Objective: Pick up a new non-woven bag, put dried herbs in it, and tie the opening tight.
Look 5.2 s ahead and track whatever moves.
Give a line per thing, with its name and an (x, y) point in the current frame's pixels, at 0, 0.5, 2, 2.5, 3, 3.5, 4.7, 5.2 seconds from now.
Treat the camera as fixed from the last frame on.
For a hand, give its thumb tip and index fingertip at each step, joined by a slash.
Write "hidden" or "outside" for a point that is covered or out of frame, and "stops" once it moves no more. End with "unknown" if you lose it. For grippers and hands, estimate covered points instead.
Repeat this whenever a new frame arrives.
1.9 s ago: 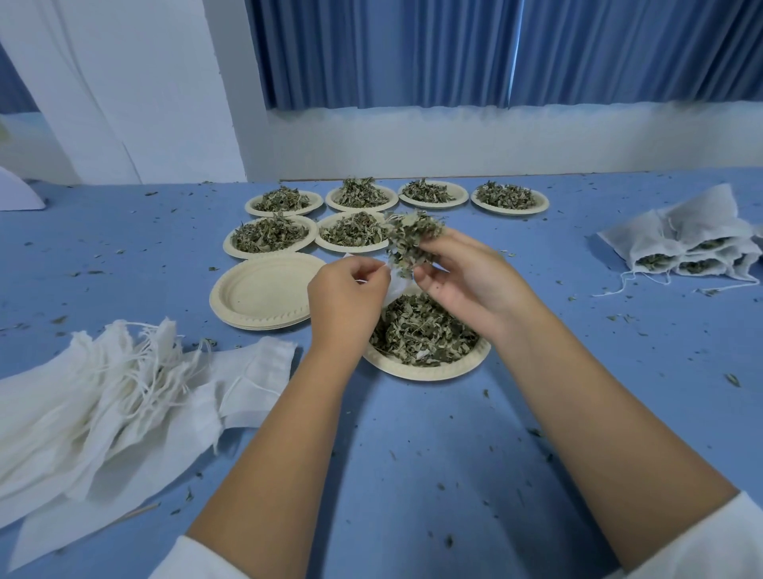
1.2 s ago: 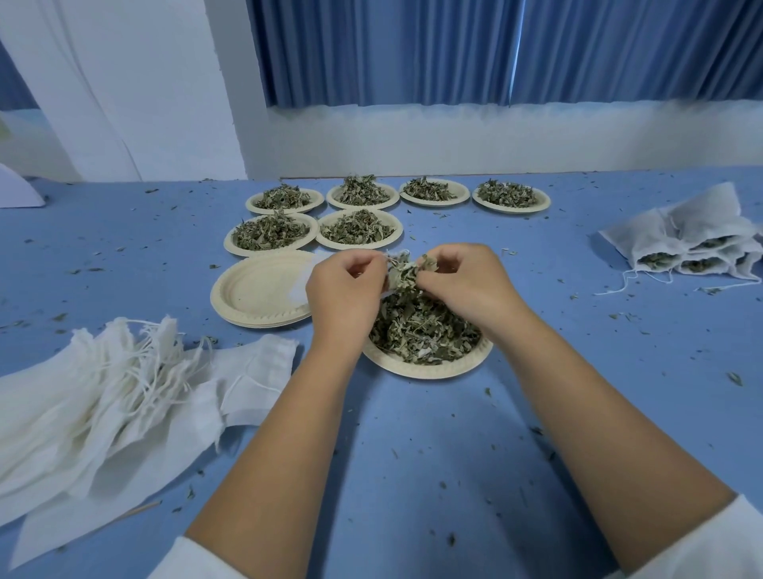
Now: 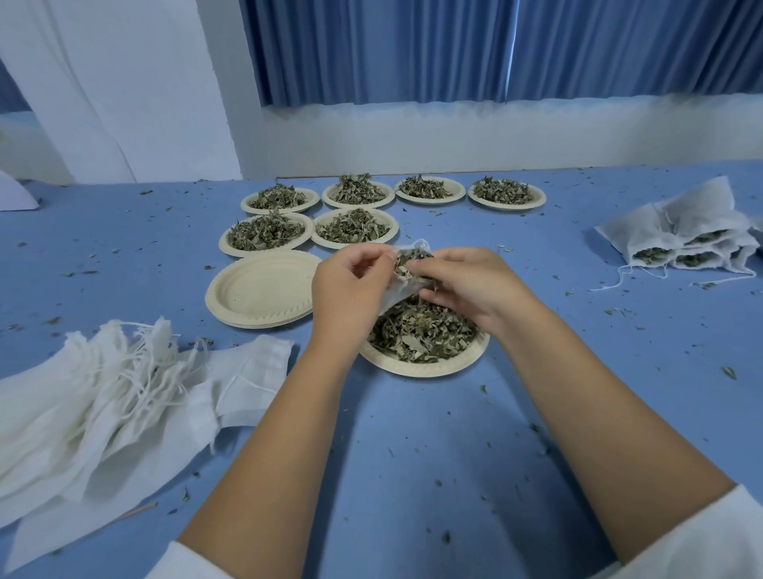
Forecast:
white non-woven drawstring bag: (403, 277) (400, 269) (410, 286) (410, 287) (408, 287) (401, 277) (366, 257) (380, 263)
left hand: (390, 252)/(398, 250) (382, 257)/(393, 256) (394, 263)/(401, 262) (393, 263)/(400, 260) (392, 262)/(400, 258) (388, 261)/(392, 261) (337, 241)/(347, 240) (358, 245)/(366, 246)
right hand: (403, 265)/(411, 266) (407, 254)/(414, 255) (403, 251)/(397, 263) (404, 260)/(400, 262) (399, 264)/(401, 271) (404, 278)/(406, 282) (396, 332)/(400, 298) (405, 308)/(407, 290)

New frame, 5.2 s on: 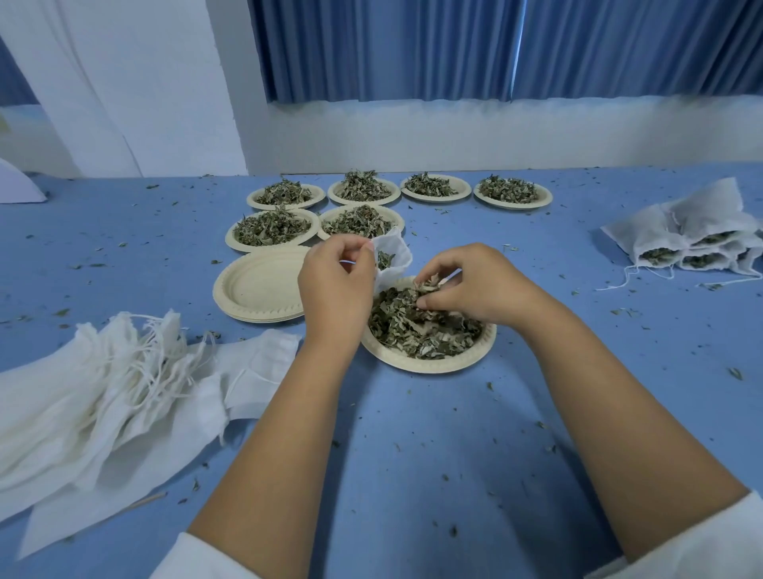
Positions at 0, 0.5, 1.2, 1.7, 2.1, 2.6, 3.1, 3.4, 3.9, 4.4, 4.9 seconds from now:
white non-woven drawstring bag: (389, 259) (396, 258) (400, 276) (404, 276) (406, 274) (415, 281) (414, 278) (415, 278) (407, 274) (409, 280) (411, 291)
clump of dried herbs: (429, 294) (441, 238) (413, 251) (411, 264) (408, 262) hidden hidden hidden hidden hidden hidden
left hand: (366, 241)/(375, 242) (377, 245)/(383, 245) (385, 250)/(396, 249) (394, 257)/(406, 256) (395, 255)/(405, 256) (402, 263)/(408, 267) (409, 268)/(415, 274) (398, 268)/(405, 275) (398, 266)/(408, 270) (389, 265)/(397, 269) (402, 279)/(404, 288)
right hand: (412, 304)/(414, 286) (436, 232)/(441, 217) (410, 247)/(416, 233) (412, 278)/(417, 257) (408, 267)/(401, 263) (415, 252)/(410, 235) (415, 264)/(410, 267) (438, 235)/(436, 233) (414, 282)/(415, 269) (426, 266)/(407, 267) (406, 271)/(399, 272)

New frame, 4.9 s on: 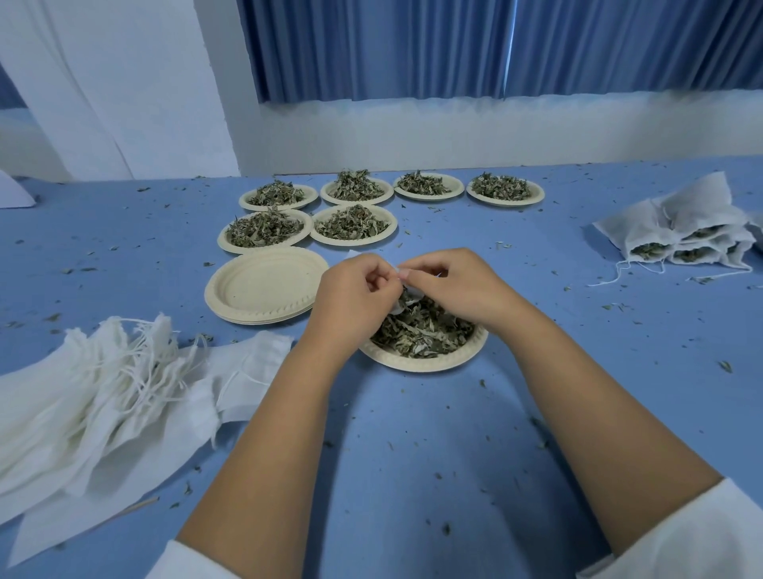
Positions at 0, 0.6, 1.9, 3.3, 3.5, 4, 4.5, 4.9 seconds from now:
white non-woven drawstring bag: (403, 290) (396, 274) (395, 272) (372, 258) (377, 262) (377, 263) (381, 264) (374, 256)
clump of dried herbs: hidden hidden hidden (403, 307) (403, 307) (397, 303) (398, 305) (412, 278)
left hand: (394, 278)/(396, 288) (382, 266)/(391, 267) (375, 257)/(382, 261) (346, 243)/(354, 246) (352, 246)/(361, 247) (352, 249)/(361, 249) (357, 253)/(366, 255) (349, 245)/(358, 247)
right hand: (397, 270)/(391, 272) (398, 278)/(393, 274) (426, 254)/(409, 252) (388, 319)/(411, 301) (385, 325)/(403, 302) (374, 316)/(390, 292) (387, 311)/(384, 299) (410, 265)/(415, 265)

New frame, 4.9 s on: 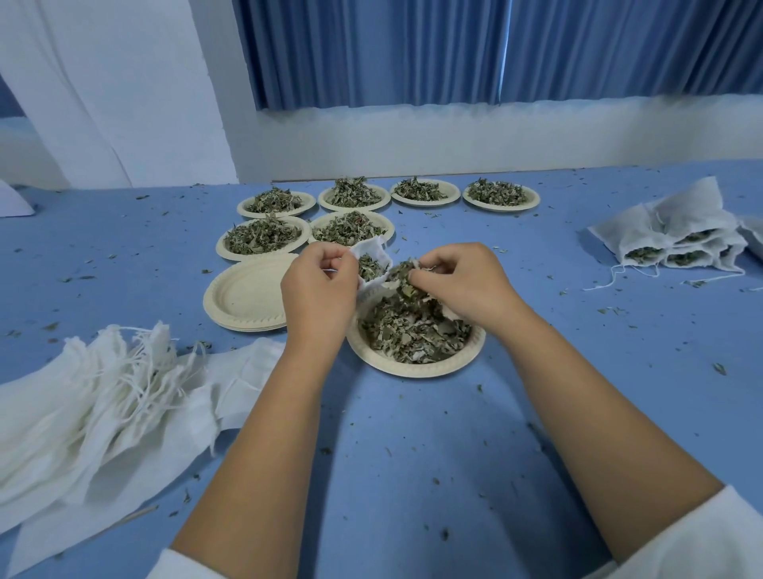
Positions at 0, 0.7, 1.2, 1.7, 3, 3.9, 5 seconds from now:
white non-woven drawstring bag: (371, 263) (391, 274) (394, 278) (397, 273) (408, 285) (392, 269) (387, 273)
clump of dried herbs: (409, 284) (405, 248) (407, 282) (398, 273) hidden hidden hidden
left hand: (346, 252)/(355, 254) (371, 257)/(380, 258) (378, 262)/(385, 261) (378, 263)/(384, 266) (400, 269)/(408, 273) (371, 257)/(379, 255) (361, 257)/(369, 260)
right hand: (407, 271)/(412, 271) (412, 240)/(413, 245) (402, 283)/(397, 273) (410, 261)/(405, 252) (403, 287)/(407, 284) (397, 264)/(411, 267) (405, 342)/(398, 320)

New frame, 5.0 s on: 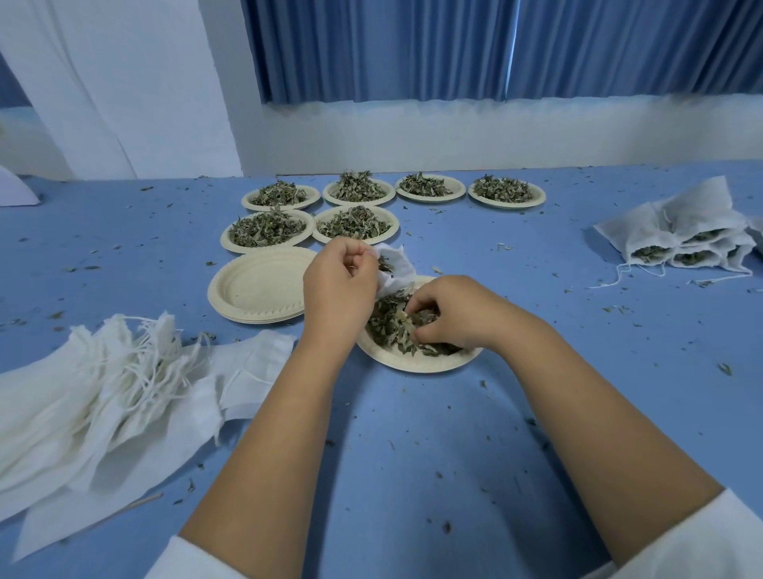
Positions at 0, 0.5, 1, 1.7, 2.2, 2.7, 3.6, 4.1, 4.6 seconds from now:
clump of dried herbs: (422, 318) (431, 281) (439, 246) (399, 250) (405, 266) (402, 268) hidden hidden hidden
left hand: (367, 251)/(375, 254) (356, 246)/(365, 244) (360, 248)/(369, 247) (369, 249)/(382, 248) (389, 257)/(396, 260) (387, 256)/(395, 257) (388, 259)/(397, 258) (385, 251)/(393, 251) (395, 255)/(394, 238)
right hand: (409, 337)/(402, 314) (417, 269)/(418, 261) (444, 226)/(442, 221) (401, 247)/(401, 230) (407, 275)/(415, 263) (404, 260)/(397, 265) (402, 267)/(391, 270) (401, 285)/(395, 265) (402, 269)/(404, 266)

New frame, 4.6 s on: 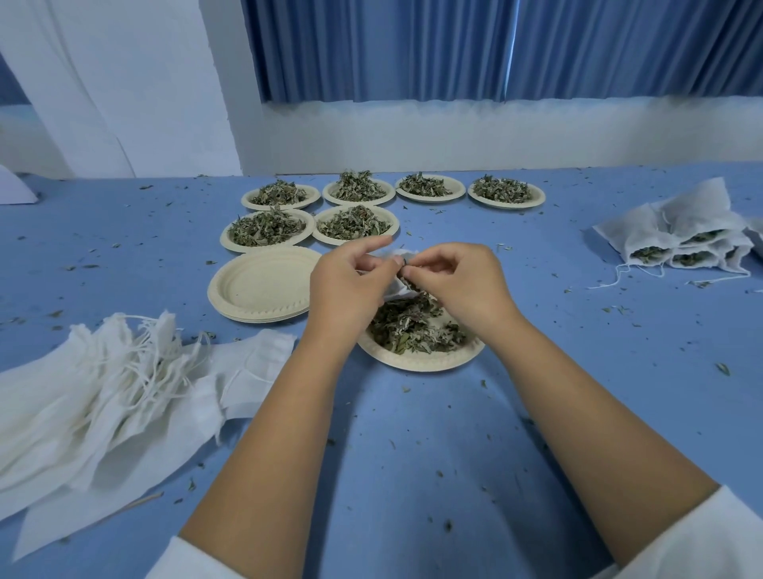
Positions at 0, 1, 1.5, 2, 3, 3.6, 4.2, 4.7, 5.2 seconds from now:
white non-woven drawstring bag: (401, 275) (391, 267) (387, 264) (388, 266) (386, 259) (405, 239) (364, 229) (401, 261) (405, 273)
clump of dried herbs: hidden hidden hidden (413, 319) (416, 303) (411, 291) (409, 281) (438, 243) (419, 256)
left hand: (396, 254)/(395, 238) (373, 245)/(379, 249) (397, 251)/(402, 256) (377, 245)/(383, 245) (375, 246)/(382, 251) (383, 236)/(390, 239) (339, 217)/(348, 215) (388, 242)/(396, 241) (394, 245)/(403, 243)
right hand: (402, 268)/(405, 266) (406, 285)/(398, 278) (390, 302)/(384, 289) (421, 284)/(411, 284) (403, 304)/(402, 289) (404, 283)/(408, 265) (407, 278)/(406, 261) (432, 232)/(432, 218) (410, 260)/(410, 243)

